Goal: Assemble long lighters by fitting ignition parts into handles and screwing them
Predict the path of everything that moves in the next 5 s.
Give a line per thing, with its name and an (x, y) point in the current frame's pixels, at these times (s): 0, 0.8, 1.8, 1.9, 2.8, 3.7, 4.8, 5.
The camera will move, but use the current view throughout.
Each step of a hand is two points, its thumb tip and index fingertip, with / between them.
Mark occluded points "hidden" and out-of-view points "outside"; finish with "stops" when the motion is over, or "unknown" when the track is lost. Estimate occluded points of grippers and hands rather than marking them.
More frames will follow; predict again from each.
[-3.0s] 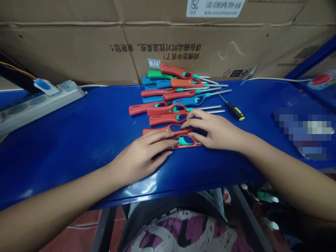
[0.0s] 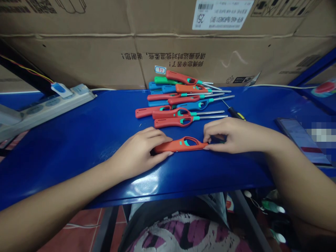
orange lighter handle cover: (178, 145) (182, 143) (176, 139) (175, 138) (174, 136) (174, 135) (168, 133) (171, 138)
orange lighter body with metal tube: (188, 146) (191, 144) (189, 140) (187, 139) (185, 135) (183, 135) (177, 130) (178, 137)
teal nozzle collar: hidden hidden hidden hidden hidden hidden (199, 123) (190, 132)
left hand: (172, 152)/(174, 142) (170, 152)/(173, 141) (176, 151)/(176, 134) (174, 151)/(174, 134) (170, 143)/(171, 137) (170, 144)/(166, 141) (164, 141)/(165, 133) (168, 146)/(167, 139)
right hand: (207, 149)/(207, 147) (195, 148)/(202, 143) (188, 133)/(190, 137) (187, 131)/(189, 136) (196, 134)/(194, 130) (188, 135)/(189, 133) (202, 127)/(201, 124) (194, 135)/(191, 132)

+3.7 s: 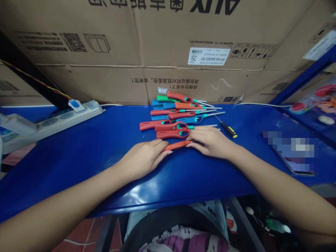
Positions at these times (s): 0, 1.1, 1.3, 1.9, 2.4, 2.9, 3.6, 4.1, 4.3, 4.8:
orange lighter handle cover: (174, 146) (169, 144) (172, 148) (169, 153) (172, 157) (171, 147) (174, 150) (177, 149) (177, 148) (180, 149)
orange lighter body with metal tube: (182, 145) (177, 141) (178, 146) (177, 153) (177, 155) (184, 145) (187, 149) (190, 149) (190, 148) (193, 149)
black and yellow screwdriver: (228, 130) (228, 130) (228, 130) (228, 130) (228, 130) (228, 130) (227, 127) (226, 126) (226, 124) (242, 101)
teal nozzle collar: hidden (195, 135) (188, 143) (185, 149) (184, 152) (195, 139) (198, 145) (201, 145) (200, 144) (204, 146)
left hand: (171, 153)/(167, 151) (166, 151)/(165, 144) (168, 155)/(168, 149) (175, 154)/(168, 168) (170, 162)/(169, 159) (171, 154)/(171, 138) (171, 155)/(168, 144) (166, 153)/(169, 147) (167, 154)/(169, 148) (169, 152)/(172, 144)
right hand: (187, 146)/(187, 144) (198, 138)/(197, 136) (191, 145)/(189, 143) (187, 151)/(184, 149) (185, 154)/(181, 152) (194, 143)/(193, 140) (200, 125)/(207, 132) (226, 128)/(225, 123) (228, 131)/(225, 124) (234, 95)/(236, 103)

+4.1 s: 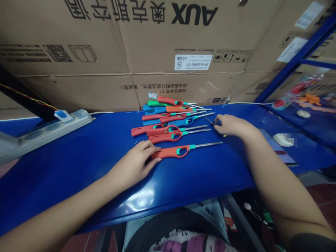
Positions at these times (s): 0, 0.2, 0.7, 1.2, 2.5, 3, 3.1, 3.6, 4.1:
black and yellow screwdriver: (216, 126) (216, 125) (226, 103) (202, 125) (201, 126) (202, 109) (196, 104) (182, 119) (181, 123)
tiny silver screw: hidden hidden hidden hidden hidden (158, 151) (159, 153) (162, 157) (163, 162)
left hand: (159, 158)/(162, 152) (160, 159)/(162, 152) (161, 157)/(164, 148) (140, 139)/(139, 137) (141, 142)/(141, 143) (160, 148)/(157, 152) (161, 151)/(159, 154) (162, 161)/(164, 162) (163, 164)/(166, 165)
right hand: (216, 128)/(215, 124) (218, 131)/(215, 124) (218, 98)/(221, 105) (193, 127)/(197, 124) (192, 129)/(196, 125) (198, 95)/(192, 101) (194, 87)/(187, 96) (181, 113)/(177, 110) (173, 122)/(182, 104)

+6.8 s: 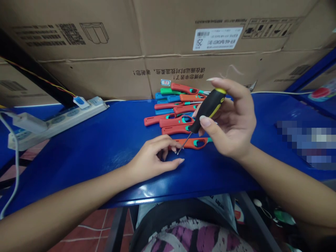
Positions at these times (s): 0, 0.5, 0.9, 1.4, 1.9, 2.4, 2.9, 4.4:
orange lighter handle cover: (189, 143) (189, 143) (189, 143) (189, 143) (194, 149) (195, 149) (194, 149) (188, 150)
orange lighter body with metal tube: (200, 143) (200, 143) (200, 143) (200, 143) (203, 148) (206, 147) (206, 148) (193, 151)
black and yellow screwdriver: (207, 112) (205, 115) (193, 129) (211, 105) (205, 111) (208, 106) (204, 109) (187, 119)
left hand: (182, 161)/(182, 151) (181, 156)/(182, 154) (181, 160)/(184, 160) (175, 154)/(179, 137) (183, 158)/(186, 146) (179, 151)/(181, 151) (182, 159)/(183, 143) (183, 159)/(187, 147)
right hand: (202, 122)/(211, 82) (198, 130)/(212, 89) (187, 150)/(193, 112) (197, 121)/(216, 79) (190, 126)/(203, 85) (195, 120)/(209, 80) (193, 123)/(203, 86) (186, 136)/(176, 103)

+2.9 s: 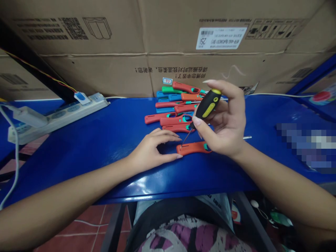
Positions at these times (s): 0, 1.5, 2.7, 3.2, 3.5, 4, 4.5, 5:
orange lighter handle cover: (194, 148) (188, 149) (196, 147) (197, 147) (200, 145) (202, 145) stops
orange lighter body with metal tube: (206, 147) (195, 149) (202, 146) (204, 146) (210, 145) (216, 143) (216, 143) (219, 143)
black and yellow screwdriver: (206, 107) (188, 117) (201, 117) (206, 120) (205, 117) (204, 117) (207, 119) (205, 116)
left hand: (181, 157)/(183, 142) (183, 157)/(187, 146) (190, 155)/(191, 148) (191, 155)/(192, 148) (191, 155)/(192, 148) (191, 156)/(192, 146) stops
right hand: (195, 121)/(206, 84) (186, 134)/(178, 101) (191, 135)/(195, 99) (192, 136)/(197, 99) (193, 132)/(195, 100) (207, 120)/(196, 100) (206, 120)/(199, 102) (209, 116)/(196, 100)

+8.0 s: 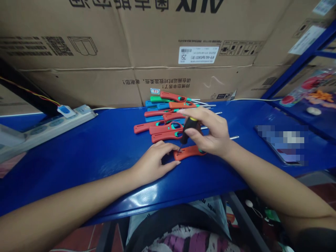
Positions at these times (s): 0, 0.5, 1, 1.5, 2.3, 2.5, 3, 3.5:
black and yellow screwdriver: (190, 128) (182, 126) (188, 132) (188, 132) (189, 132) (185, 130) (183, 134) (187, 132)
right hand: (183, 132)/(178, 116) (185, 127)/(174, 108) (180, 140)/(176, 124) (179, 142)/(177, 121) (185, 135)/(179, 123) (190, 132)/(176, 115) (189, 138)/(174, 121) (186, 136)/(177, 121)

